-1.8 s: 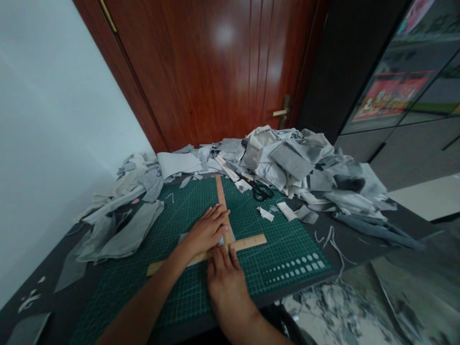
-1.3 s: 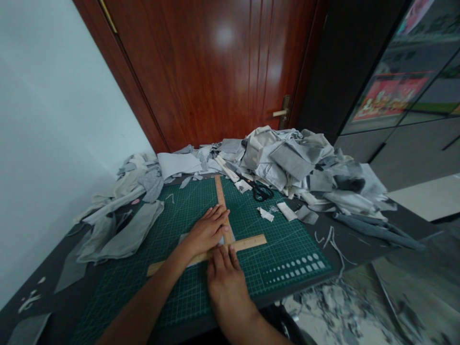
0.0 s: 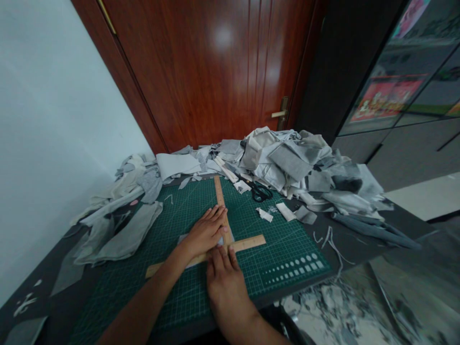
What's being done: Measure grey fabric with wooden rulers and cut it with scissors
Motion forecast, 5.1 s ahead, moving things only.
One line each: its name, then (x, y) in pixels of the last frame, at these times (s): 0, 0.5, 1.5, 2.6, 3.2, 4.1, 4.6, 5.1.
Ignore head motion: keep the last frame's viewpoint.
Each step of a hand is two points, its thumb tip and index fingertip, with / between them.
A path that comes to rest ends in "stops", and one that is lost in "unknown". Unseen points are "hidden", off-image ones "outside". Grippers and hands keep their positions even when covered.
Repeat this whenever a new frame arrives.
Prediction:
left hand: (225, 227)/(229, 211) (226, 228)/(230, 210) (226, 228)/(230, 211) (229, 232)/(229, 211) (230, 236)/(229, 211) stops

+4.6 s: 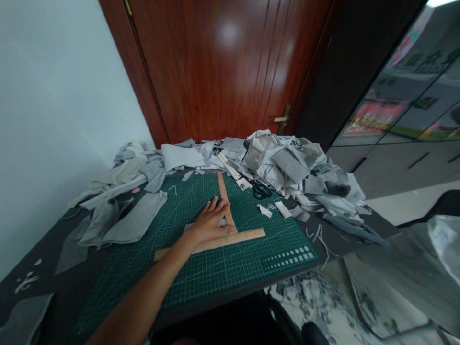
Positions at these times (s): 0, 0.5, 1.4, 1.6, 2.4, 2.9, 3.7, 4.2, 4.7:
pink tailor's chalk: hidden hidden (237, 217) (236, 218) (236, 218) (236, 223) (239, 230) (237, 224) (236, 225)

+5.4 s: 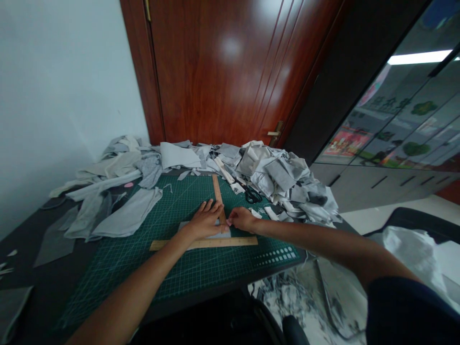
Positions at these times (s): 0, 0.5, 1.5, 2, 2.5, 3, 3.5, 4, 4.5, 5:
pink tailor's chalk: (229, 222) (231, 230) (230, 228) (230, 230) (232, 232) (232, 234) (246, 240) (231, 259) (239, 221) (233, 219)
right hand: (229, 222)/(228, 222) (231, 230)/(230, 230) (230, 227)/(230, 228) (231, 230)/(230, 231) (231, 232)/(230, 233) (232, 235)/(232, 235) (242, 236)/(244, 241) (230, 279)/(216, 269) (237, 219)/(235, 221) (232, 217)/(227, 214)

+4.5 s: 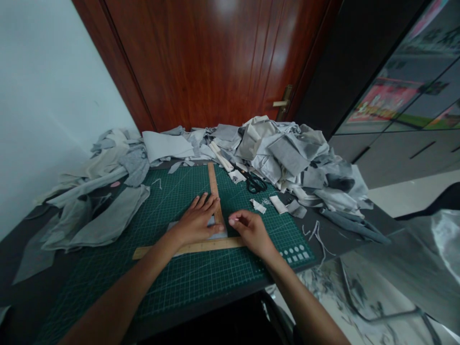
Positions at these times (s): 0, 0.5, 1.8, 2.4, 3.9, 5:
pink tailor's chalk: (234, 220) (226, 220) (226, 218) (225, 217) (226, 219) hidden
right hand: (230, 218)/(230, 220) (224, 217)/(218, 213) (226, 221)/(222, 219) (221, 218)/(225, 218) (221, 220)/(225, 220) (225, 239)/(226, 230)

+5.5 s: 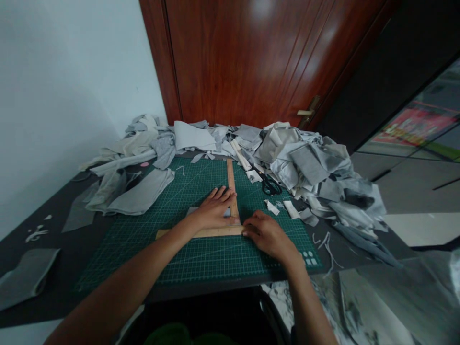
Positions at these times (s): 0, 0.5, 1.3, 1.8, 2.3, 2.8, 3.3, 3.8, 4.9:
right hand: (246, 233)/(243, 229) (245, 231)/(246, 229) (231, 234)/(222, 234) (230, 233)/(224, 233) (231, 234)/(224, 234) (232, 235)/(225, 235) (238, 246)/(225, 228) (240, 249)/(226, 227) (240, 252)/(226, 227)

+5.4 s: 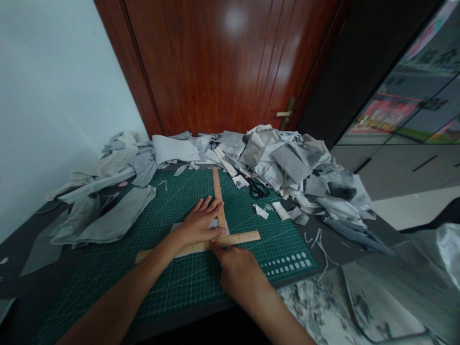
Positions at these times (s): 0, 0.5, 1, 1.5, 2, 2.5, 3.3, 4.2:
wooden ruler: (219, 200) (219, 201) (202, 203) (189, 207) (183, 208) stops
wooden ruler: (199, 246) (202, 247) (209, 248) stops
left hand: (226, 233)/(224, 205) (224, 233)/(222, 205) (203, 238)/(207, 209) (188, 244)/(194, 212) (180, 246)/(187, 213) (178, 247)/(186, 212) (178, 249)/(185, 213) (179, 247)/(186, 208)

